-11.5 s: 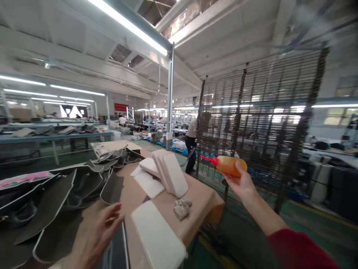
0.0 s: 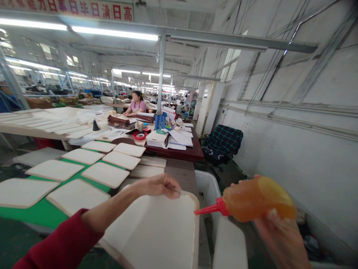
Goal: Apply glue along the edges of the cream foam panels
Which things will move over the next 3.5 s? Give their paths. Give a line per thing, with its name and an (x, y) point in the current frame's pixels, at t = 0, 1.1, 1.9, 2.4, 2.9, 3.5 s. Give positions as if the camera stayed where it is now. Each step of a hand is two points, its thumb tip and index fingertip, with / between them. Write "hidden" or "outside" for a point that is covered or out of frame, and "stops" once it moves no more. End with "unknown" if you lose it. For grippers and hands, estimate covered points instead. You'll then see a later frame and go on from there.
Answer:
amber glue bottle with red nozzle: (255, 200) (248, 209) (245, 203) (235, 188) (227, 190) (217, 194)
cream foam panel with rounded corners: (157, 230) (149, 222) (149, 214) (153, 215) (148, 218) (142, 221)
left hand: (183, 200)/(178, 201) (174, 186)/(171, 190) (162, 173)/(160, 177) (158, 174)/(154, 178) unknown
right hand: (265, 206)/(257, 182) (256, 212)/(247, 182) (249, 207)/(258, 191) (239, 191)/(249, 179) (231, 192)/(238, 181) (222, 194)/(228, 184)

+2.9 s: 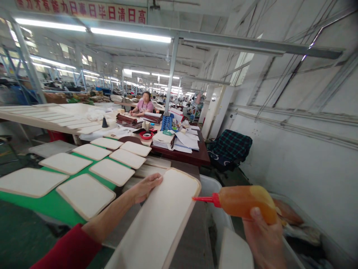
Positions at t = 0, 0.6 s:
amber glue bottle with red nozzle: (244, 203) (233, 206)
right hand: (251, 205)/(257, 194) (240, 207)/(246, 196)

